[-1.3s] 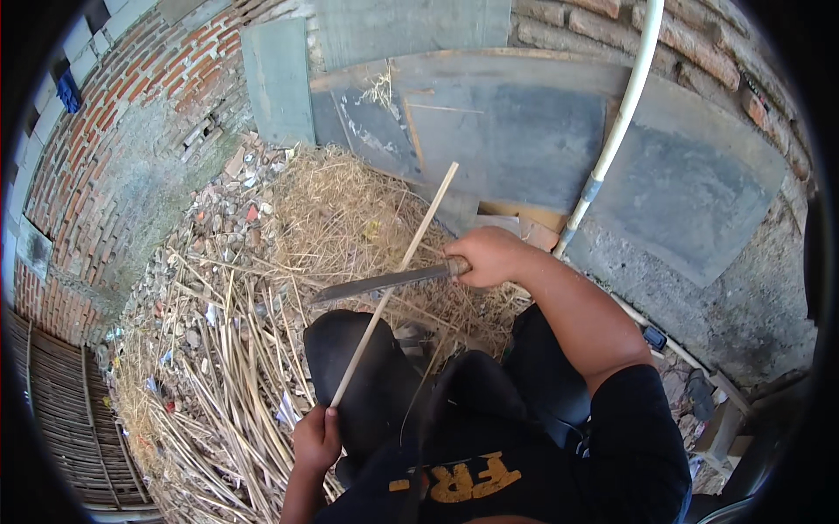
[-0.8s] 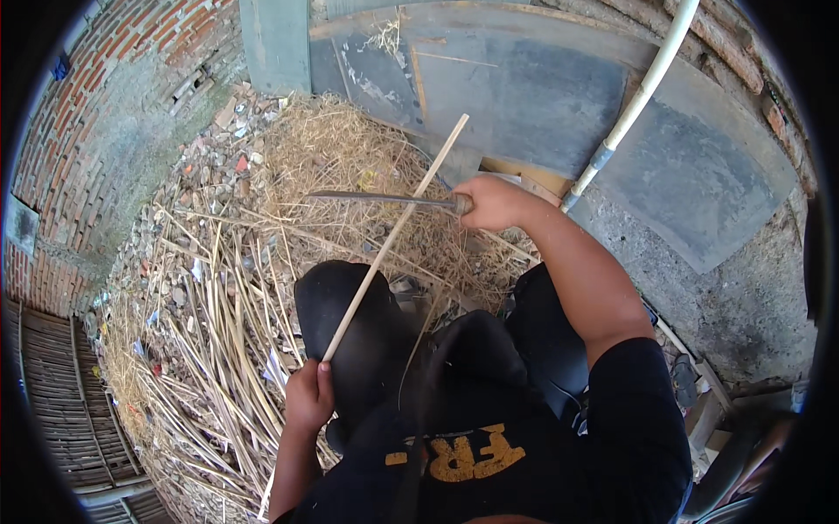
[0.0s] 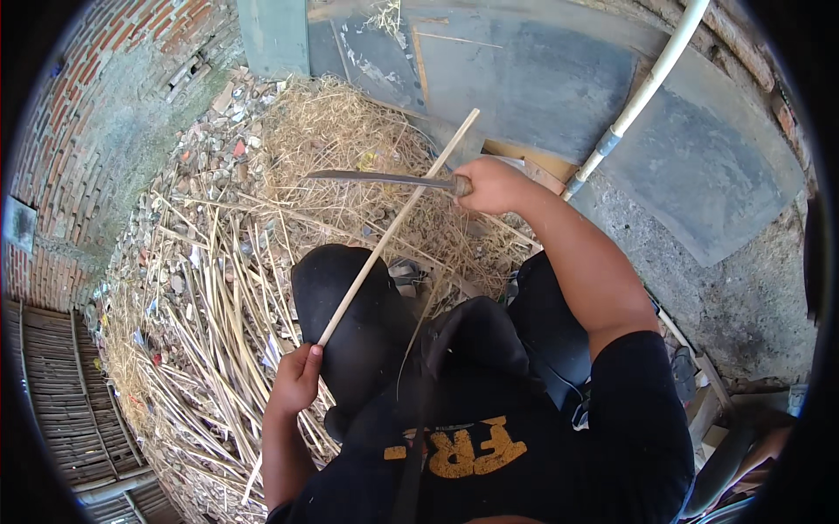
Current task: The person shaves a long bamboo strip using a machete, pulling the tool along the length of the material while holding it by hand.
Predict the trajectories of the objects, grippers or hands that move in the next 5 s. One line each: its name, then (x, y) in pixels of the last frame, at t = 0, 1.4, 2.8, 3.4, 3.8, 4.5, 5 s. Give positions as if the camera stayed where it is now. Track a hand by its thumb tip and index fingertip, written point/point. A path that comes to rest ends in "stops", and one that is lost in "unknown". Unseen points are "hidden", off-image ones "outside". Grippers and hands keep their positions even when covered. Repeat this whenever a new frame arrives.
long bamboo strip: (392, 229) (373, 225) (378, 225) (375, 225) (378, 227) (379, 219) (383, 217)
machete with wooden handle: (391, 178) (382, 192) (379, 187) (357, 248) (369, 203) (353, 209) (356, 249)
left hand: (318, 345)/(314, 369) (317, 368)/(323, 392) (326, 359)/(320, 374) stops
right hand: (461, 204)/(463, 195) (457, 211)/(455, 198) (455, 215)/(454, 209) (440, 231)/(439, 223) (446, 219)/(448, 211) (442, 222)/(441, 214) (440, 227)/(439, 219)

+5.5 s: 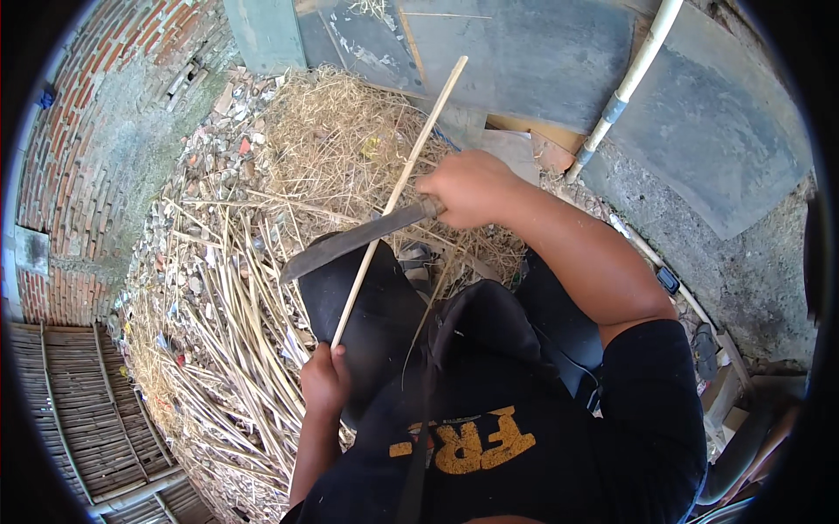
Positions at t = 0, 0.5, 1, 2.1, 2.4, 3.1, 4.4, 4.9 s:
long bamboo strip: (392, 200) (392, 196) (382, 194) (381, 192) (381, 193) (379, 194) (384, 232) (393, 208)
machete with wooden handle: (364, 233) (369, 246) (366, 253) (372, 193) (376, 164) (375, 175) (392, 164) (373, 173)
right hand: (447, 204)/(443, 193) (448, 202)/(443, 196) (446, 209)/(441, 202) (458, 188)/(456, 182) (459, 177)/(460, 171) (455, 191)/(452, 185) (469, 177)/(468, 171) (455, 194)/(456, 187)

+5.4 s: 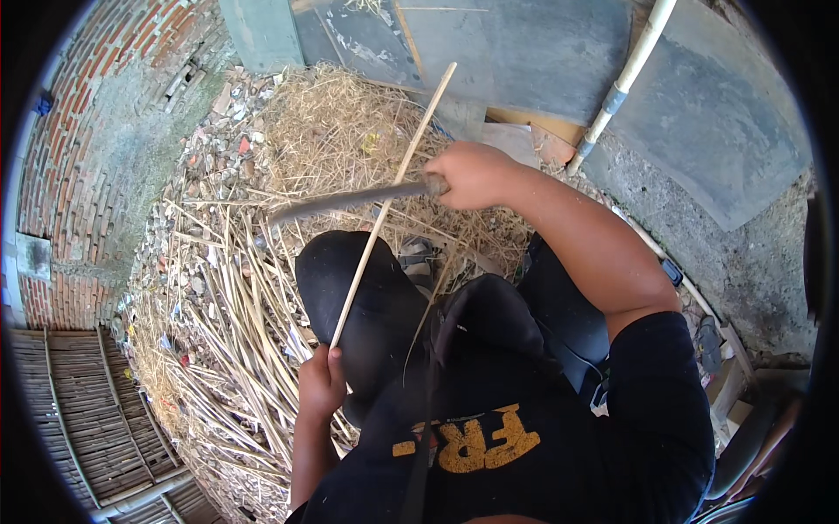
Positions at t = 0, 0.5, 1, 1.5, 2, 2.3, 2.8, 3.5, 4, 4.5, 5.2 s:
machete with wooden handle: (359, 198) (362, 224) (365, 201) (386, 133) (377, 161) (376, 179) (375, 172) (362, 228) (364, 236) (364, 244) (377, 135)
right hand: (450, 193)/(448, 186) (443, 196)/(444, 186) (459, 193)/(454, 190) (463, 161)/(459, 158) (464, 175)/(459, 172) (461, 188)/(456, 185) (463, 179)/(456, 174) (449, 191)/(442, 183) (450, 198)/(445, 186) (449, 205)/(440, 194) (464, 169)/(453, 157)

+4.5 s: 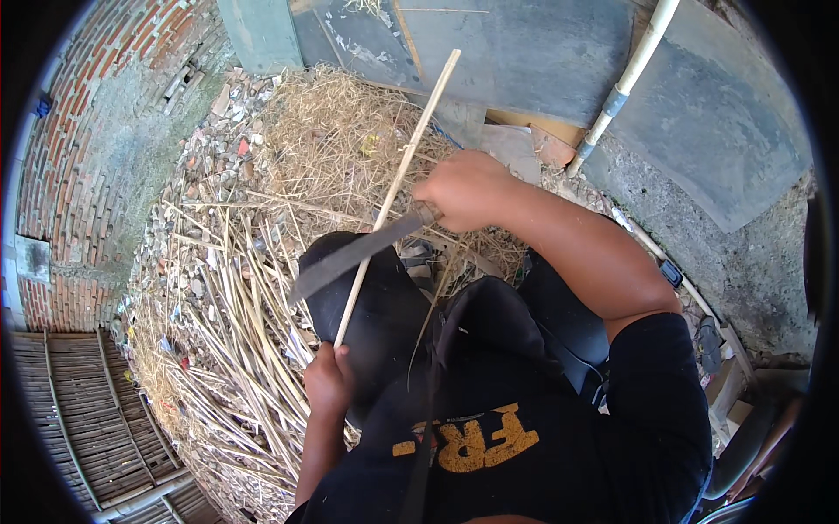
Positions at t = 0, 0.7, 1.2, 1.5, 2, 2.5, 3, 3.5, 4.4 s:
long bamboo strip: (391, 196) (385, 195) (387, 191) (383, 193) (388, 197) (383, 207) (382, 209) (384, 213) (368, 193)
machete with wooden handle: (364, 246) (377, 137) (371, 203) (382, 128) (413, 99) (411, 108) (397, 131) (409, 101) (372, 181)
right hand: (449, 207)/(441, 196) (465, 171)/(453, 159) (463, 182)/(453, 173) (473, 150)/(467, 141) (489, 133)/(486, 125) (486, 143)/(478, 133) (483, 156)/(477, 151) (483, 142)/(482, 138) (467, 180)/(453, 172)

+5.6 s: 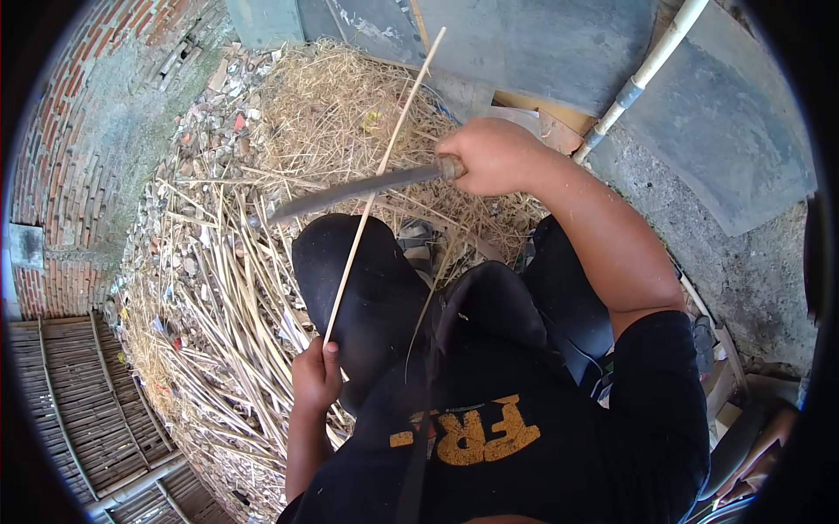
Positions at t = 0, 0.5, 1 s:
machete with wooden handle: (368, 186) (369, 195) (370, 203)

